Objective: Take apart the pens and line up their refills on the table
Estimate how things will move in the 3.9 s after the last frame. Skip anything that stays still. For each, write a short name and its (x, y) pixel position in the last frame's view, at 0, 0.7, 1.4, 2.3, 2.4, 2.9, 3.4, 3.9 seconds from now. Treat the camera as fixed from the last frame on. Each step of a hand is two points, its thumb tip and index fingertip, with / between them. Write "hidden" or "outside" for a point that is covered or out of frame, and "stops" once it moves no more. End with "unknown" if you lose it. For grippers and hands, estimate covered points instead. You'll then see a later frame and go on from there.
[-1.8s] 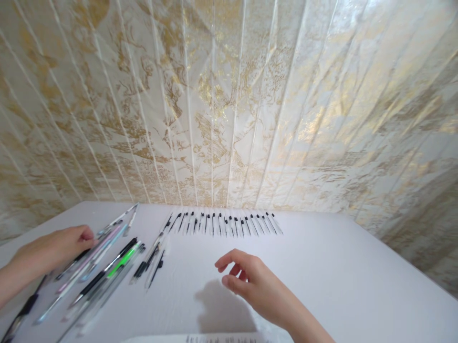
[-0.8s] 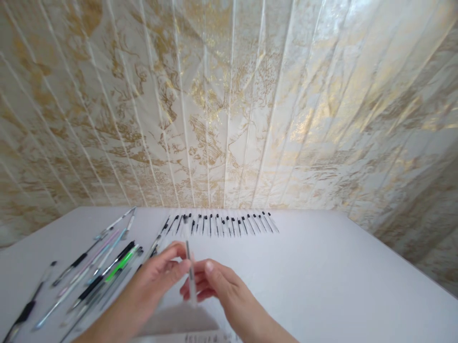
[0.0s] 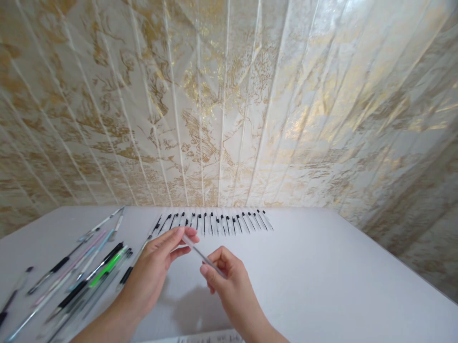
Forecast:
clear pen barrel: (208, 261) (201, 269) (206, 267) (212, 257) (217, 254) (203, 258) (199, 266) (202, 280)
black ink refill: hidden hidden hidden hidden hidden (191, 253) (189, 260) (178, 254)
small black pen end cap: hidden hidden hidden (177, 251) (174, 251) (175, 260) hidden hidden
left hand: (184, 229)/(194, 236) (185, 228)/(195, 233) (184, 228)/(194, 231) (177, 234)/(185, 229) (179, 238)/(189, 233) (180, 235)/(192, 243) (175, 231)/(183, 244) (161, 220)/(167, 233)
right hand: (202, 262)/(207, 274) (204, 258)/(191, 286) (200, 267)/(203, 279) (213, 258)/(208, 267) (221, 259)/(213, 262) (210, 261)/(207, 271) (197, 271)/(198, 294) (200, 281)/(196, 298)

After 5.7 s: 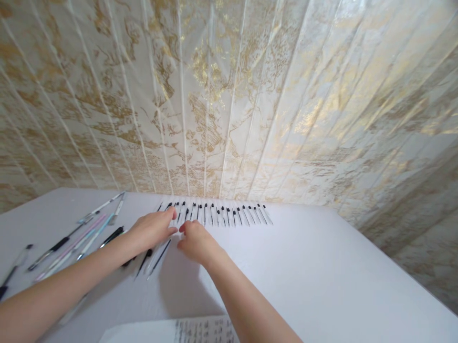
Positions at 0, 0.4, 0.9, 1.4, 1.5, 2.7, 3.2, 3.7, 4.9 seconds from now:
left hand: (174, 228)/(175, 225) (165, 240)/(169, 232) (154, 261)/(161, 265) (156, 255)/(168, 252) (155, 254)/(166, 248) unknown
right hand: (184, 244)/(181, 234) (176, 244)/(181, 228) (179, 245)/(172, 233) (176, 244)/(167, 233) (176, 245)/(167, 235) (207, 250)/(198, 244) (222, 247)/(214, 244) (199, 250)/(187, 263) (215, 233)/(212, 263)

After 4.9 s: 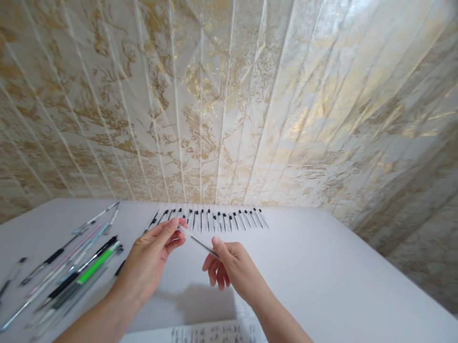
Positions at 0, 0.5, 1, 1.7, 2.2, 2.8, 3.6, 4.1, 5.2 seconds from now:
clear pen barrel: (200, 243) (201, 242) (204, 246) (203, 249) (200, 245) (198, 242) (169, 237) (211, 287) (190, 290)
small black pen end cap: hidden hidden hidden hidden hidden (177, 246) (186, 263) (192, 274) hidden
left hand: (181, 222)/(184, 225) (182, 223)/(185, 225) (181, 222)/(184, 225) (181, 221)/(184, 225) (181, 221)/(183, 225) (183, 226)/(190, 227) (158, 203)/(159, 218) (202, 248)/(206, 261) (174, 251)/(188, 266)
right hand: (210, 239)/(207, 269) (209, 244)/(213, 261) (209, 242)/(209, 258) (209, 242)/(206, 266) (204, 248)/(211, 255) (208, 254)/(201, 262) (197, 246)/(194, 264) (206, 280)/(217, 293) (191, 287)/(193, 308)

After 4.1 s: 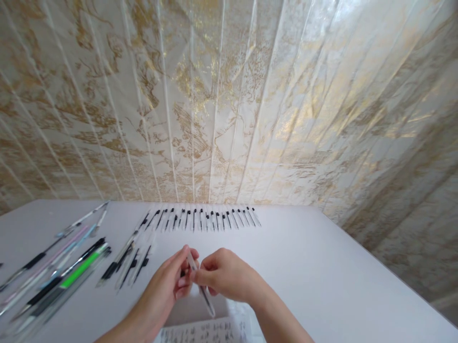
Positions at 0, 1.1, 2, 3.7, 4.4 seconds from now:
clear pen barrel: (202, 286) (180, 289) (190, 260) (141, 268) hidden
small black pen end cap: (182, 273) hidden (172, 294) hidden hidden
left hand: (193, 247)/(198, 260) (164, 251)/(179, 265) (185, 260)/(185, 280) (139, 263)/(141, 263) (154, 268)/(165, 271)
right hand: (196, 278)/(207, 291) (180, 286)/(181, 307) (186, 262)/(182, 263) (165, 247)/(166, 260) (179, 247)/(173, 236)

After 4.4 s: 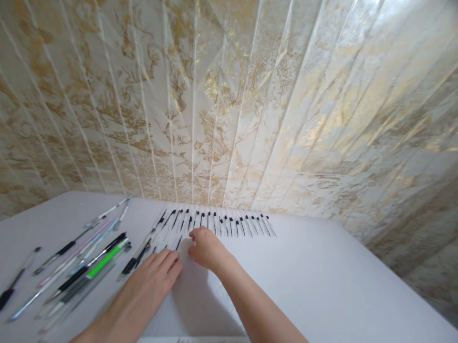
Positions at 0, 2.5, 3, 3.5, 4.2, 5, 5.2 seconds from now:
clear pen barrel: hidden hidden hidden (198, 295) (213, 278) (213, 263) (214, 256)
left hand: (171, 270)/(180, 274) (188, 222)/(195, 227) (187, 219)/(193, 224) (190, 223)/(205, 228) (211, 242)/(224, 257) (191, 223)/(203, 226) (191, 222)/(202, 226)

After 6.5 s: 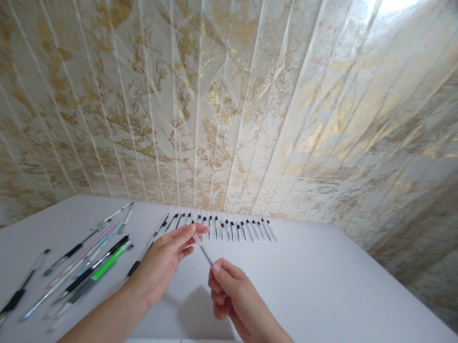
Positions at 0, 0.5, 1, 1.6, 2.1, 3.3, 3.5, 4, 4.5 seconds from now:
clear pen barrel: (213, 267) (217, 259) (227, 257) (223, 270) (222, 273) (189, 268) (190, 273) stops
black ink refill: hidden hidden hidden (201, 252) (176, 251) (181, 273) stops
small black pen end cap: hidden hidden (184, 242) (176, 239) hidden hidden hidden hidden (205, 251)
left hand: (195, 225)/(204, 229) (194, 227)/(198, 232) (189, 230)/(188, 237) (176, 219)/(182, 230) (182, 217)/(182, 228) (196, 241)/(193, 244) (192, 242)/(193, 237) (194, 248)/(198, 251) (185, 275)/(191, 265)
right hand: (215, 263)/(215, 279) (217, 261)/(220, 273) (237, 259)/(232, 268) (229, 274)/(222, 279) (223, 263)/(220, 272) (191, 259)/(190, 272) (203, 264)/(197, 257) (206, 268)/(200, 253) (207, 266)/(205, 243)

